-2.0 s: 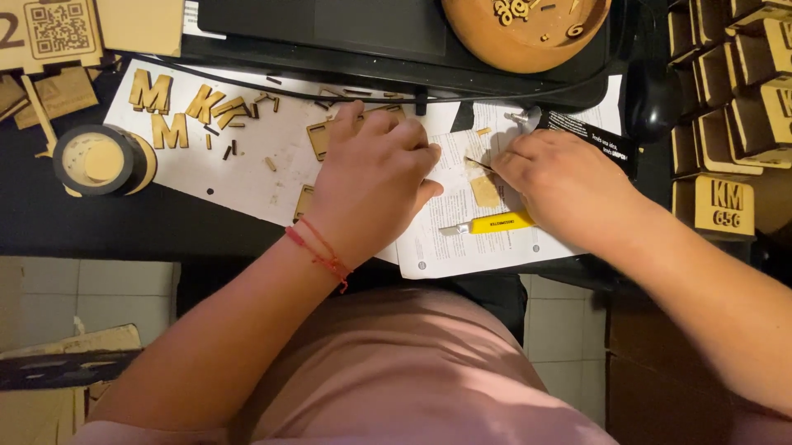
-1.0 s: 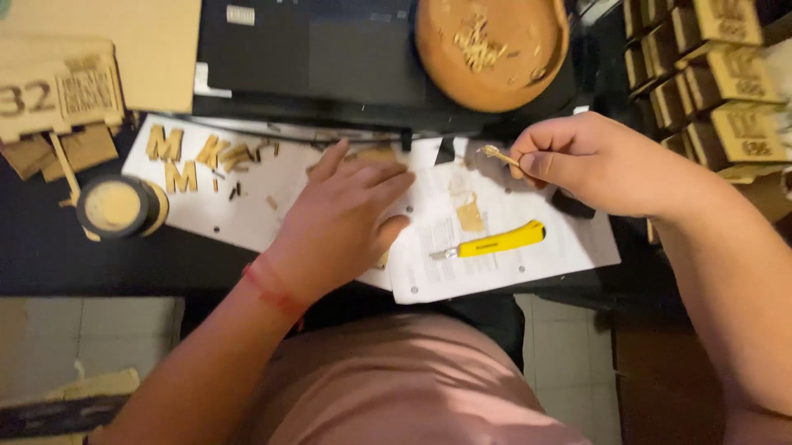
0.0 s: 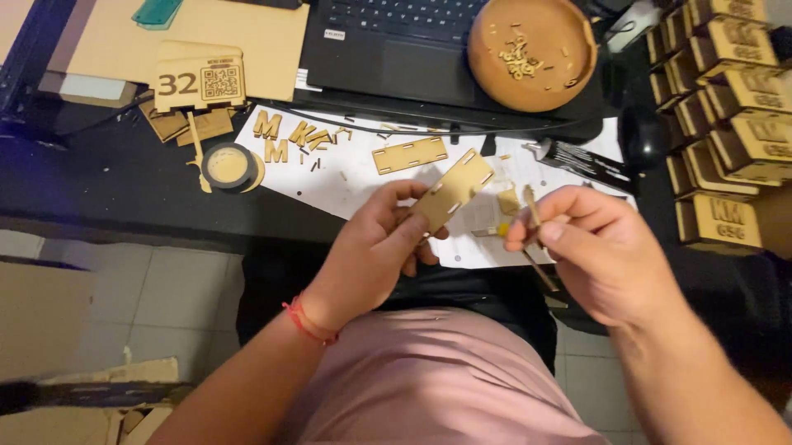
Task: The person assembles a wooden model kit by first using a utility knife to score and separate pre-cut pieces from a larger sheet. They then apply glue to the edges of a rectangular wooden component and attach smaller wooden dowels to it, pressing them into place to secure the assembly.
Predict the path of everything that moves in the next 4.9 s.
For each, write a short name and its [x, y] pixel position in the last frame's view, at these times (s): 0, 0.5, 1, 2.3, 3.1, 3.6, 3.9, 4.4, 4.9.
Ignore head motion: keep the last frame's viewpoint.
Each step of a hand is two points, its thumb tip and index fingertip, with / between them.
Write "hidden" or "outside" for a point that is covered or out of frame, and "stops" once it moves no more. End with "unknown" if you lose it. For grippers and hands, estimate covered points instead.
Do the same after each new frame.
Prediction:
slotted rectangular wooden panel: [450, 194] [491, 242] [509, 255] [487, 204] [478, 225] [495, 250] [500, 252] [507, 248] [514, 254]
thin wooden stick: [532, 210] [539, 226] [541, 248] [518, 200] [511, 226] [544, 238] [529, 238] [513, 278] [522, 262]
L-shaped wooden offcut: [542, 274] hidden hidden hidden [588, 210] [596, 219] stops
left hand: [421, 218]/[432, 194] [462, 292]/[491, 249] [482, 312]/[504, 263] [472, 239]/[474, 204] [458, 271]/[472, 225] [475, 295]/[495, 260] [481, 301]/[500, 262] [491, 308]/[505, 257] [495, 313]/[508, 264]
right hand: [540, 232]/[533, 227] [552, 247]/[556, 246] [568, 257]/[569, 265] [556, 187]/[557, 172] [615, 216]/[615, 202] [568, 250]/[561, 254] [546, 260]/[551, 257] [532, 293]/[538, 287] [547, 278]/[558, 274]

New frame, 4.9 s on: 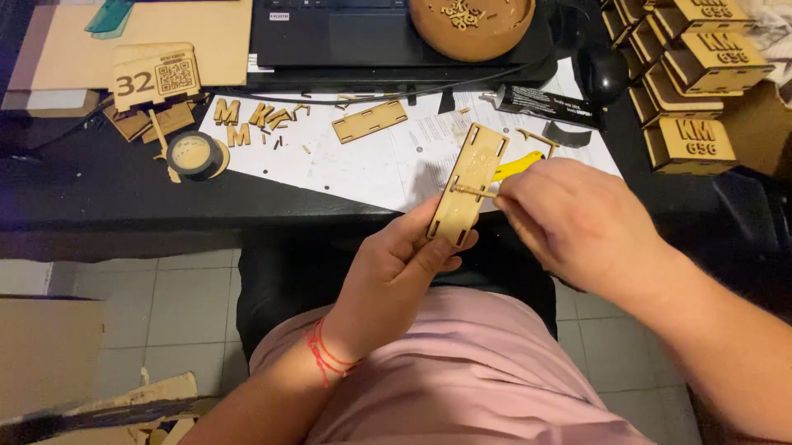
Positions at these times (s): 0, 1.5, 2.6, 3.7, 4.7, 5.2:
slotted rectangular wooden panel: [468, 185] [474, 196] [474, 209] [460, 221] [467, 229] [470, 220]
thin wooden stick: [476, 192] [502, 169] [519, 157] [528, 203] [535, 213] [516, 214]
left hand: [449, 238]/[460, 194] [445, 246]/[470, 225] [446, 252]/[471, 232] [425, 248]/[443, 212] [423, 255]/[448, 218] [429, 255]/[447, 214]
right hand: [501, 202]/[512, 197] [533, 169]/[554, 172] [551, 162]/[567, 165] [559, 198]/[577, 194] [576, 200]/[571, 196] [539, 227]/[545, 220]

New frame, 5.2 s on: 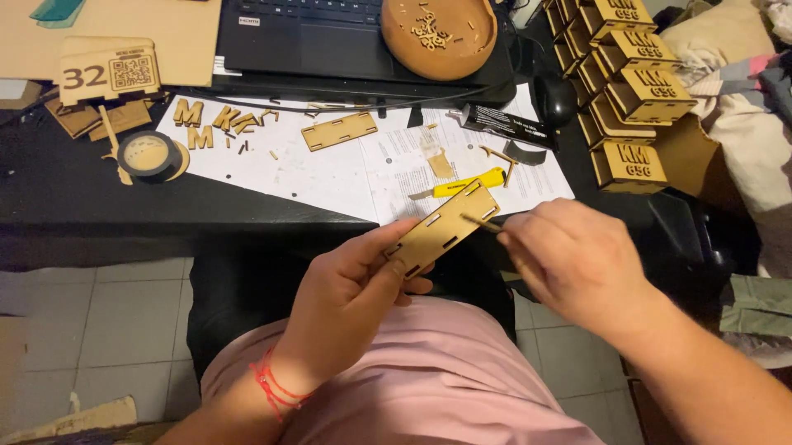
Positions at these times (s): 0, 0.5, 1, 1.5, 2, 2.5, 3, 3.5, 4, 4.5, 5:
slotted rectangular wooden panel: [441, 229] [447, 227] [445, 223] [447, 220] [443, 213] [445, 208] [440, 200] stops
thin wooden stick: [483, 224] [469, 246] [483, 237] [469, 235] [456, 234] [444, 232] [447, 247] [460, 227] [460, 224] [449, 216] [433, 239]
left hand: [400, 262]/[419, 222] [408, 261]/[423, 219] [411, 257]/[423, 218] [414, 262]/[422, 216] [411, 258]/[420, 215] [413, 255]/[419, 214] [408, 248]/[413, 206] stops
right hand: [504, 237]/[509, 230] [485, 259]/[496, 256] [503, 249]/[499, 249] [502, 244]/[494, 250] [519, 221]/[514, 232] [464, 243]/[465, 249] [463, 262]/[470, 262] [477, 242]/[480, 246] [475, 238]/[488, 256] [465, 230]/[470, 231] [449, 252]/[455, 249]

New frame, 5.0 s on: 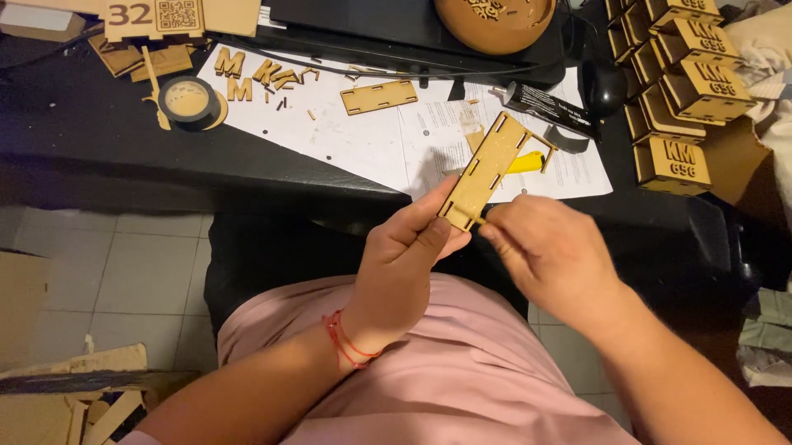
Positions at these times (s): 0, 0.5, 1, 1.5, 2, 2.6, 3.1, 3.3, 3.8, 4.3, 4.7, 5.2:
slotted rectangular wooden panel: [484, 172] [483, 169] [482, 167] [489, 170] [499, 175] [490, 174] [491, 174] [494, 177] [489, 184] [488, 175] stops
thin wooden stick: [470, 215] [464, 226] [470, 210] [465, 217] [472, 212] [480, 206] [464, 228] [466, 231] [481, 222] [512, 183] [486, 209] [476, 222]
left hand: [444, 220]/[457, 177] [439, 217]/[457, 177] [442, 221]/[455, 178] [441, 229]/[442, 167] [443, 232]/[433, 163] [443, 229]/[453, 184] [442, 228]/[439, 169] [439, 234]/[460, 185] [440, 217]/[460, 185] [437, 213]/[451, 181] stops
right hand: [486, 229]/[491, 227] [479, 238]/[485, 238] [488, 222]/[489, 233] [483, 227]/[503, 238] [482, 240]/[501, 246] [498, 213]/[502, 232] [478, 236]/[512, 250] [479, 243]/[514, 255] [493, 236]/[521, 252] [525, 197]/[547, 215] [501, 223]/[509, 235] [492, 233]/[511, 245]

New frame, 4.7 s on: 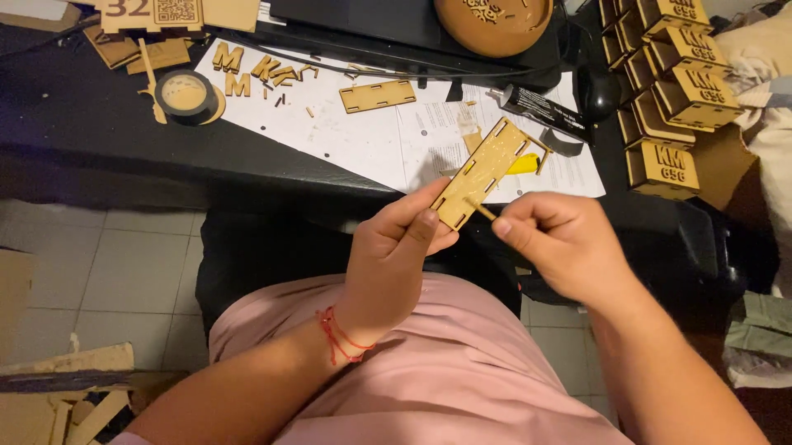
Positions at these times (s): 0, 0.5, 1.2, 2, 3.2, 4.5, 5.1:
slotted rectangular wooden panel: [480, 174] [484, 172] [482, 179] [484, 181] [468, 177] [463, 172] [468, 178]
thin wooden stick: [484, 210] [474, 223] [524, 161] [490, 183] [477, 209] [492, 216] [458, 208]
left hand: [433, 211]/[448, 179] [436, 210]/[451, 178] [438, 217]/[451, 186] [435, 218]/[450, 187] [425, 210]/[443, 184] [414, 208]/[427, 183] [420, 210]/[439, 188]
right hand: [498, 224]/[506, 236] [489, 233]/[508, 246] [536, 174]/[549, 180] [509, 199]/[519, 214] [491, 224]/[508, 250] [505, 234]/[512, 235] [479, 217]/[480, 241]

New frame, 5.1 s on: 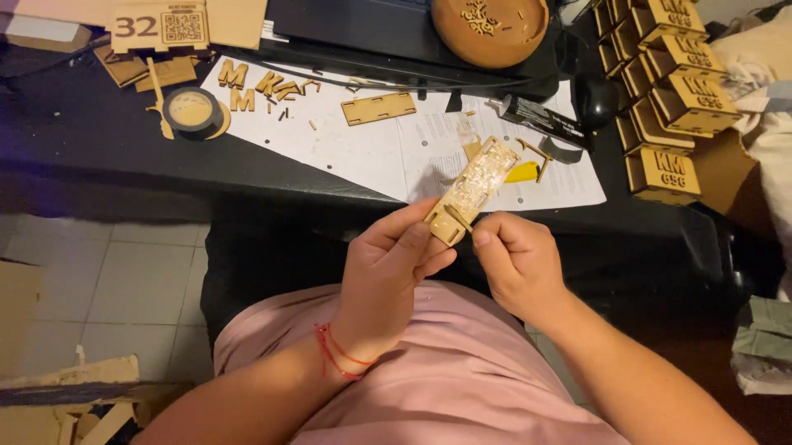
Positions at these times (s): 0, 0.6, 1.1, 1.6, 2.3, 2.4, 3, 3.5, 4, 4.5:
slotted rectangular wooden panel: [470, 192] [470, 192] [480, 193] [478, 194] [471, 193] [469, 193] [442, 181] [380, 157] [371, 147] [367, 147]
thin wooden stick: [460, 220] [470, 238] [471, 246] [513, 201] [483, 225] [503, 205] [501, 191] [506, 133] hidden hidden
left hand: [423, 223]/[442, 201] [422, 224]/[438, 201] [427, 227]/[442, 204] [430, 228]/[442, 204] [423, 227]/[436, 200] [422, 227]/[437, 201] [396, 214]/[408, 191] [344, 146]/[354, 145] [325, 129]/[314, 146] [291, 122]/[283, 142]
right hand: [482, 230]/[483, 253] [484, 241]/[495, 276] [481, 245]/[505, 274] [528, 202]/[547, 235] [498, 232]/[507, 260] [517, 210]/[520, 236] [516, 204]/[520, 212] [530, 148]/[521, 143] [469, 109]/[432, 89] [368, 119]/[367, 106]

